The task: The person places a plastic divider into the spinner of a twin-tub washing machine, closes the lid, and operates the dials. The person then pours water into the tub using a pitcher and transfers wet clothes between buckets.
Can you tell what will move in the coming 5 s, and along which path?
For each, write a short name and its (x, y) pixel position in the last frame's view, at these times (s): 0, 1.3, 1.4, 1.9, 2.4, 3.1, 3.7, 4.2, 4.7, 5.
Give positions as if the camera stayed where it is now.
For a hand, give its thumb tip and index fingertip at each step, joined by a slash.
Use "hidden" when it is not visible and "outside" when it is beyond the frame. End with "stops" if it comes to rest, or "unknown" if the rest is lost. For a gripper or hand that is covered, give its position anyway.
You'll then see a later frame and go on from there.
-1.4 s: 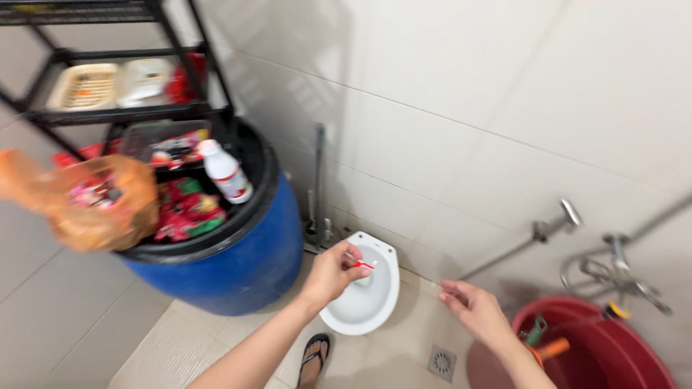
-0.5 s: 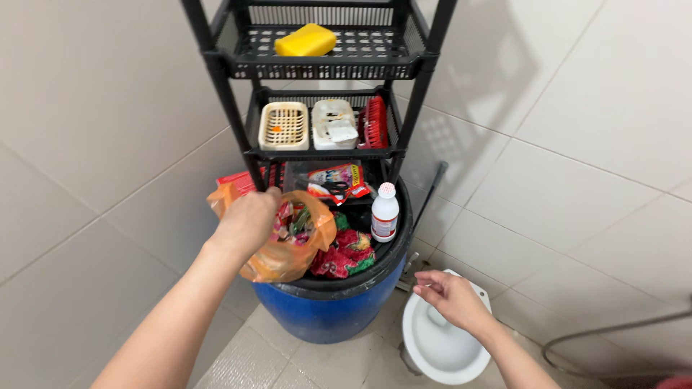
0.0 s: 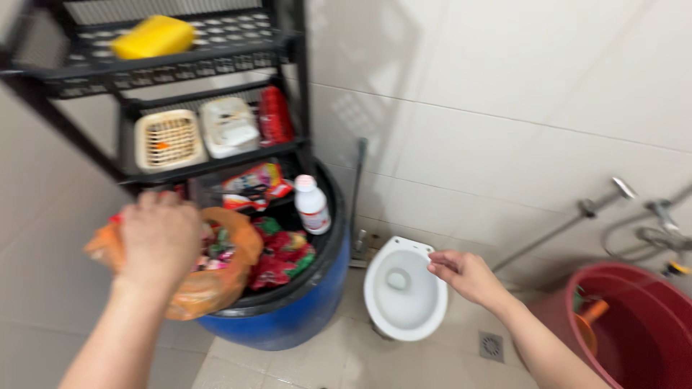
orange plastic water dipper: (584, 330) (584, 330) (584, 330) (584, 330) (584, 330) (600, 309) (665, 272) (638, 285) (544, 338) (488, 374)
left hand: (189, 226)/(177, 222) (577, 313)/(573, 292) (598, 324)/(592, 302) (587, 333)/(578, 318) (531, 308)/(525, 291) (561, 280)/(552, 261) (551, 258)/(533, 242) (488, 277)/(479, 275) (451, 333)/(449, 331) outside
right hand: (430, 266)/(430, 257) outside outside outside (612, 335)/(611, 322) (602, 326)/(594, 338) (655, 293)/(640, 302) (645, 301)/(644, 302) (566, 336)/(554, 321) (516, 361)/(491, 327)

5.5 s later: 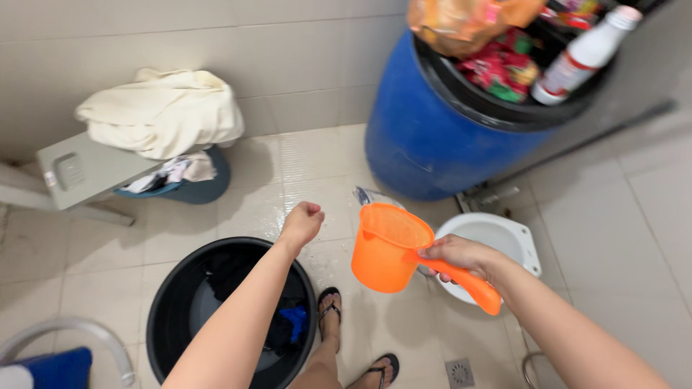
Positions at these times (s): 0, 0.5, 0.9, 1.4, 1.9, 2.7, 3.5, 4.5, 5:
orange plastic water dipper: (391, 249) (357, 209) (331, 205) (377, 202) (407, 219) (552, 342) (682, 377) hidden hidden
left hand: (320, 214)/(315, 209) (296, 189)/(294, 188) (279, 164)/(275, 161) (340, 161)/(334, 154) (444, 169)/(440, 158) (583, 256)/(579, 246) (625, 250)/(624, 237) (416, 212)/(412, 206) (244, 234)/(243, 228)
right hand: (421, 256)/(416, 261) (389, 228)/(386, 202) (354, 200)/(349, 206) (404, 221)/(404, 215) (448, 229)/(442, 231) (589, 369)/(577, 365) outside (580, 220)/(562, 216) (419, 169)/(430, 183)

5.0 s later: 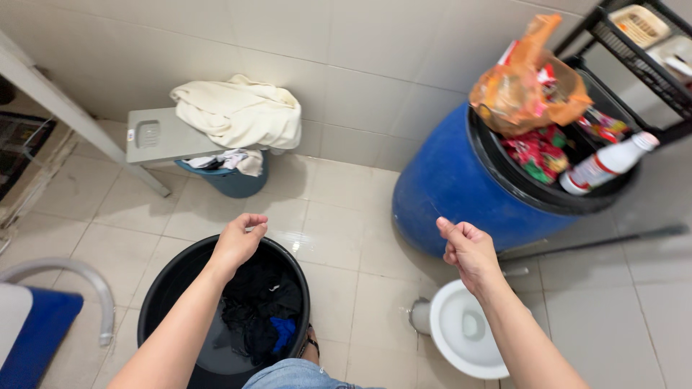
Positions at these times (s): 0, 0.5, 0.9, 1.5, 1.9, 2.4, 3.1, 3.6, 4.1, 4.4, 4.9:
grey plastic washboard: (186, 138) (186, 138) (186, 138) (186, 138) (186, 138) (189, 156) (221, 165) (171, 191) (192, 199) (207, 178) (242, 139)
cream garment: (240, 112) (240, 112) (240, 112) (240, 112) (240, 112) (234, 117) (210, 43) (170, 29) (221, 100) (228, 129) (224, 158)
left hand: (264, 225)/(264, 220) (216, 206)/(215, 204) (215, 202)/(211, 202) (215, 147)/(213, 152) (211, 159)/(210, 164) (218, 165)/(226, 182) (195, 164)/(197, 174) (148, 183)/(148, 193) (164, 190)/(169, 200) (178, 169)/(182, 180) (208, 125)/(214, 134)
right hand: (443, 220)/(449, 236) (360, 158)/(359, 170) (324, 122)/(323, 130) (301, 114)/(303, 118) (295, 128)/(315, 123) (279, 141)/(291, 119) (229, 32)/(223, 14) (153, 8)/outside (222, 59)/(211, 46) (236, 127)/(226, 107) (230, 91)/(242, 102)

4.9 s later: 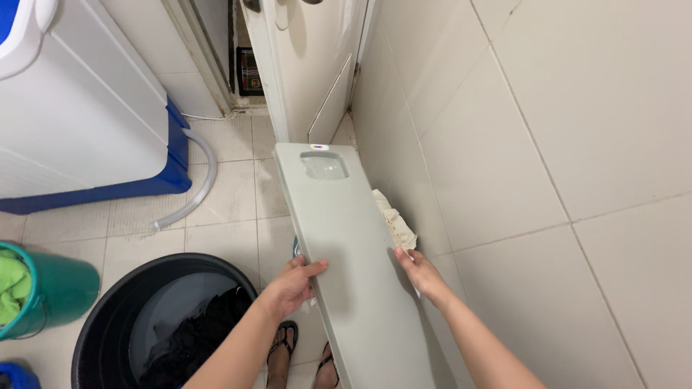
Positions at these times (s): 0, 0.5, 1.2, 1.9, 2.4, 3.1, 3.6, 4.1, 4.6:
grey plastic washboard: (360, 270) (383, 265) (374, 277) stops
white door with metal knob: (308, 65) (308, 65) (288, 66) (245, 61) (277, 71) stops
black sock: (355, 193) (355, 193) (355, 193) (355, 193) (355, 193) (355, 193) (353, 194) (344, 172) (343, 221)
left hand: (325, 261)/(327, 261) (369, 261)/(345, 246) (303, 178)/(309, 161) (267, 172)/(277, 148) (321, 192)/(332, 182) (345, 217)/(353, 215) (352, 202)/(351, 201) (342, 180)/(343, 170) (340, 216)/(341, 215)
right hand: (398, 250)/(402, 257) (391, 282)/(405, 261) (366, 238)/(381, 220) (364, 189)/(376, 179) (353, 195)/(366, 204) (354, 207)/(373, 197) (362, 199)/(374, 196) (372, 190)/(385, 184) (377, 208)/(391, 227)

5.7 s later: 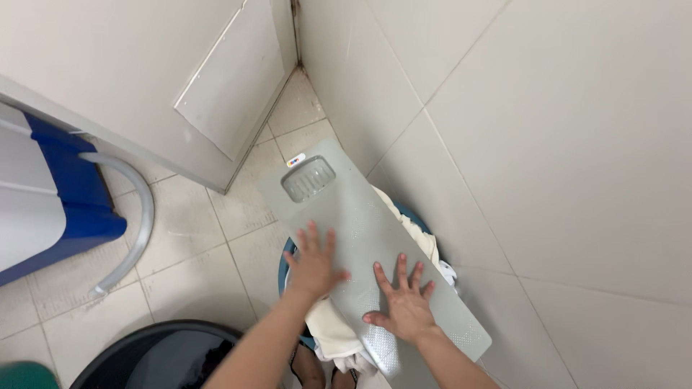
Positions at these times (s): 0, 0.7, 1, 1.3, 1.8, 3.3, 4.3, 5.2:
grey plastic washboard: (373, 259) (368, 263) (360, 282) (330, 359) (330, 359) hidden hidden hidden
left hand: (346, 278)/(327, 232) (309, 323)/(297, 274) (184, 373)/(143, 329) outside outside outside outside outside
right hand: (366, 323)/(379, 266) (378, 326)/(383, 273) (369, 319)/(374, 277) (298, 326)/(310, 279) outside/(112, 375) outside outside outside

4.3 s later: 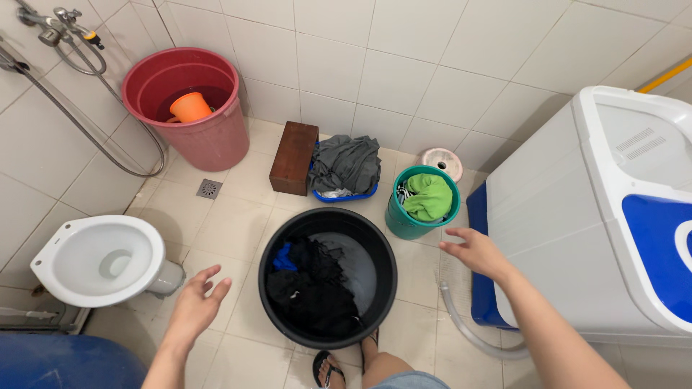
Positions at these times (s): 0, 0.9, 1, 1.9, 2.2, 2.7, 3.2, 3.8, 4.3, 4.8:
left hand: (227, 281)/(216, 267) (306, 242)/(292, 233) (323, 235)/(308, 227) (417, 184)/(408, 175) (444, 178)/(437, 172) (499, 179)/(496, 170) (526, 201)/(526, 192) (595, 246)/(601, 231) (610, 283)/(601, 226) (610, 287)/(603, 229)
right hand: (441, 245)/(449, 232) (480, 217)/(481, 209) (493, 209)/(492, 202) (576, 203)/(573, 200) (615, 239)/(615, 239) (654, 289)/(667, 288) (639, 291)/(662, 288) (638, 284)/(653, 273) (642, 301)/(647, 285) (643, 296)/(642, 280)

